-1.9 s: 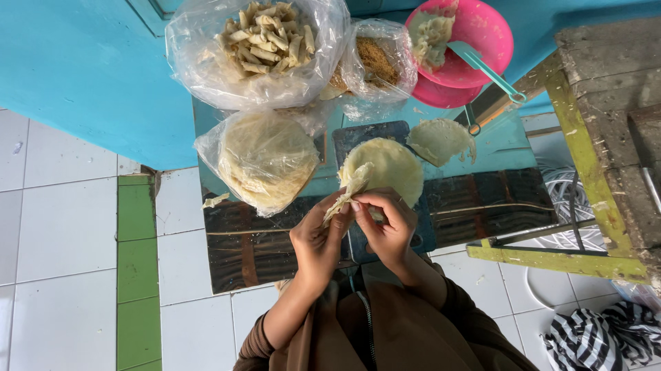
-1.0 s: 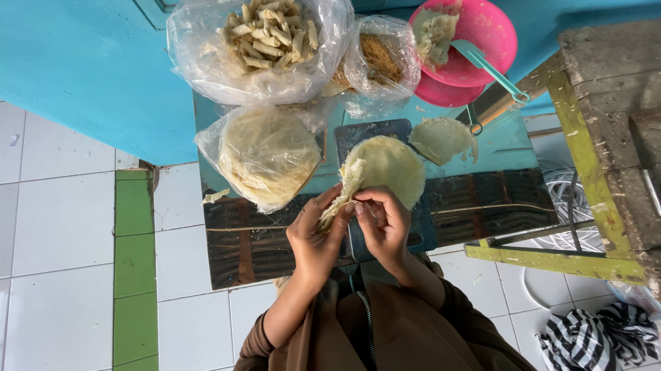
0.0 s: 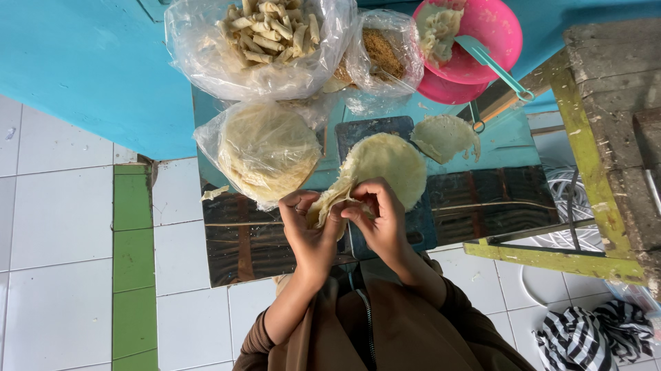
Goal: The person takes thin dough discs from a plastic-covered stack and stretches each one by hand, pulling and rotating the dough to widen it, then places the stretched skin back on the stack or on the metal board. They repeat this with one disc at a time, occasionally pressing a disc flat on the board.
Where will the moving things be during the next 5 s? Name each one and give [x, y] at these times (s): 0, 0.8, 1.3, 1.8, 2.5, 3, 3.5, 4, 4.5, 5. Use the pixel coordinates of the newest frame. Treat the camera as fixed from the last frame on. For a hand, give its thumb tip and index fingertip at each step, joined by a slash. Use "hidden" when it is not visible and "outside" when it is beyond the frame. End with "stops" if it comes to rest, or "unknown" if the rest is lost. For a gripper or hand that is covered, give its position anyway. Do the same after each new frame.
left hand: [338, 207]/[311, 196] [328, 204]/[315, 180] [331, 202]/[328, 193] [334, 199]/[329, 194] [339, 204]/[331, 199] [339, 207]/[332, 195] [340, 212]/[334, 200] [337, 213]/[331, 203] [329, 216]/[322, 205] [333, 228]/[324, 213]
right hand: [346, 208]/[357, 192] [355, 197]/[355, 180] [356, 198]/[357, 189] [352, 197]/[355, 188] [356, 194]/[360, 187] [355, 199]/[361, 193] [358, 200]/[358, 191] [354, 203]/[354, 191] [356, 203]/[354, 192] [349, 201]/[350, 189]

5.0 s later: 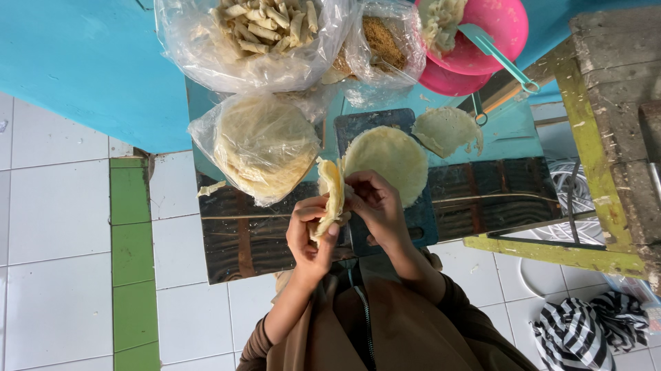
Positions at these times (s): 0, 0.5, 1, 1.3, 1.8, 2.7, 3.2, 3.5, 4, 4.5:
small stack of thin dough discs: [330, 197] [314, 204] [318, 194] [317, 194] [307, 203] [323, 200] [311, 203] [316, 202] [320, 202] [315, 206]
left hand: [332, 223]/[323, 208] [311, 214]/[319, 209] [317, 213]/[321, 202] [311, 214]/[315, 200] [309, 231]/[307, 211] [320, 227]/[323, 204] [319, 222]/[308, 197] [311, 213]/[305, 189] [316, 218]/[312, 194] [318, 223]/[309, 200]
right hand: [349, 195]/[350, 183] [335, 204]/[335, 199] [337, 205]/[342, 199] [336, 203]/[340, 199] [319, 223]/[325, 218] [331, 216]/[336, 205] [329, 216]/[335, 214] [330, 213]/[338, 212] [333, 207]/[341, 205] [331, 208]/[336, 203]

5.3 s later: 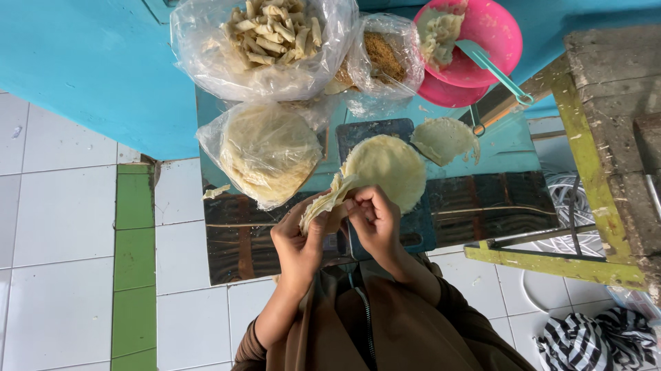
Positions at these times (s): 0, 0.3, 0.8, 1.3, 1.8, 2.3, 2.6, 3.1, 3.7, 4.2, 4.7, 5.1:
left hand: [324, 209]/[324, 193] [321, 214]/[322, 197] [318, 221]/[319, 203] [318, 218]/[320, 198] [317, 210]/[319, 199] [325, 214]/[321, 197] [325, 214]/[322, 199] [334, 220]/[320, 201] [331, 218]/[320, 196] [331, 220]/[326, 201] [325, 221]/[319, 206] [314, 220]/[309, 213]
right hand: [348, 202]/[354, 202] [338, 215]/[344, 198] [342, 202]/[344, 196] [331, 208]/[340, 200] [335, 209]/[346, 202] [341, 201]/[346, 194] [346, 200]/[349, 191] [343, 202]/[342, 192] [345, 203]/[349, 196] [342, 201]/[343, 193] [352, 203]/[356, 194] [352, 205]/[351, 186]

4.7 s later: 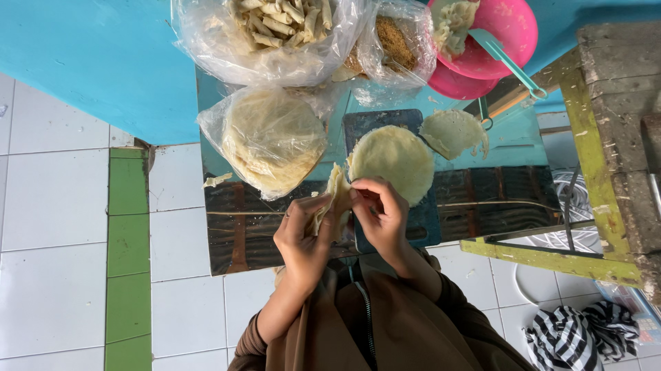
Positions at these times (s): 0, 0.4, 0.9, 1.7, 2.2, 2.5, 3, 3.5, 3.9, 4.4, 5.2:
small stack of thin dough discs: [333, 197] [330, 196] [300, 194] [286, 192] [265, 198] [323, 228] [349, 216] [342, 221] [342, 222] [343, 228] [352, 182]
thin pale dough disc: hidden hidden [344, 198] [358, 191] [438, 183] [435, 182] [413, 178] [392, 159] [394, 164] [403, 159] [403, 159]
left hand: [327, 212]/[322, 197] [316, 210]/[312, 204] [286, 202]/[267, 206] [257, 213]/[243, 214] [235, 211]/[219, 213] [317, 209]/[307, 176] [373, 171]/[371, 169] [365, 196]/[361, 194] [368, 200]/[367, 189] [311, 197]/[326, 177] [313, 211]/[334, 153]
right hand: [355, 195]/[359, 185] [355, 196]/[354, 177] [370, 190]/[361, 186] [396, 185]/[386, 174] [448, 172]/[445, 158] [449, 174]/[453, 163] [418, 156]/[415, 146] [409, 190]/[402, 182] [416, 194]/[405, 183] [373, 233]/[367, 204] [354, 213]/[359, 205]

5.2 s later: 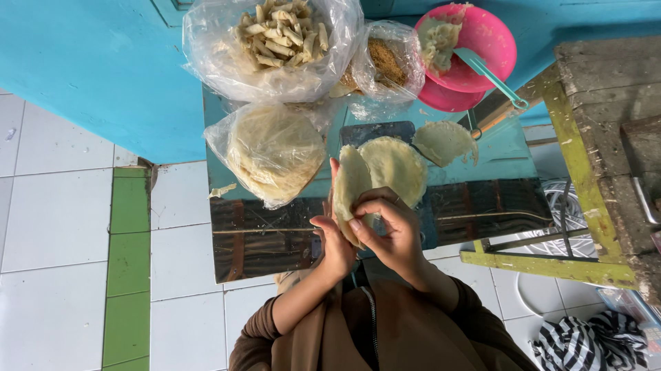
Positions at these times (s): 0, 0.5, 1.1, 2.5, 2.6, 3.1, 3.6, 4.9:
small stack of thin dough discs: [351, 192] [330, 198] [326, 199] [322, 200] [322, 204] [291, 216] [307, 217] [306, 212]
thin pale dough disc: hidden [349, 197] [348, 190] [373, 190] [379, 190] [429, 161] [425, 134] [384, 178]
left hand: [314, 220]/[333, 165] [321, 208]/[309, 170] [318, 213]/[301, 176] [288, 183]/[313, 172] [288, 181]/[314, 174] [255, 195]/[285, 188] [280, 196]/[310, 183] [265, 197]/[296, 186]
right hand: [354, 221]/[358, 214] [371, 193]/[361, 190] [368, 191]/[356, 186] [402, 178]/[394, 159] [407, 176]/[396, 159] [443, 159]/[427, 146] [419, 110]/[411, 111] [393, 230]/[382, 204]

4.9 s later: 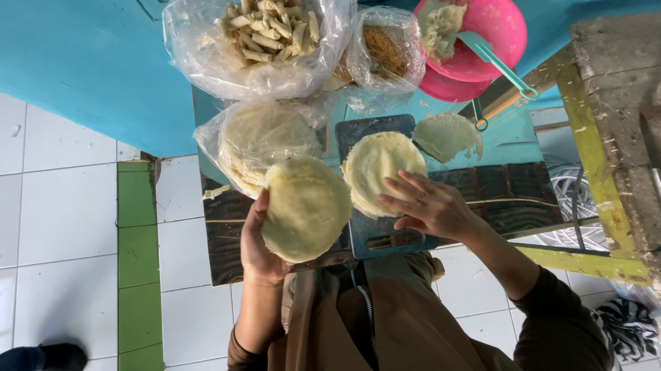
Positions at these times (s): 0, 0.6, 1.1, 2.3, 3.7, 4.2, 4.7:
small stack of thin dough discs: [305, 209] [341, 185] [345, 190] [349, 201] [341, 204] [320, 196] [286, 200]
thin pale dough disc: hidden hidden [357, 217] [359, 195] [367, 189] [373, 190] [443, 134]
left hand: [262, 195]/[294, 182] [309, 192]/[331, 161] [350, 219]/[348, 181] [363, 225]/[358, 191] [327, 211]/[339, 194] [288, 192]/[316, 179] [240, 199]/[271, 180]
right hand: [394, 224]/[382, 199] [350, 230]/[351, 222] [375, 197]/[365, 195] [359, 207]/[364, 196] [367, 188]/[368, 172] [396, 175]/[383, 167] [451, 132]/[445, 120]

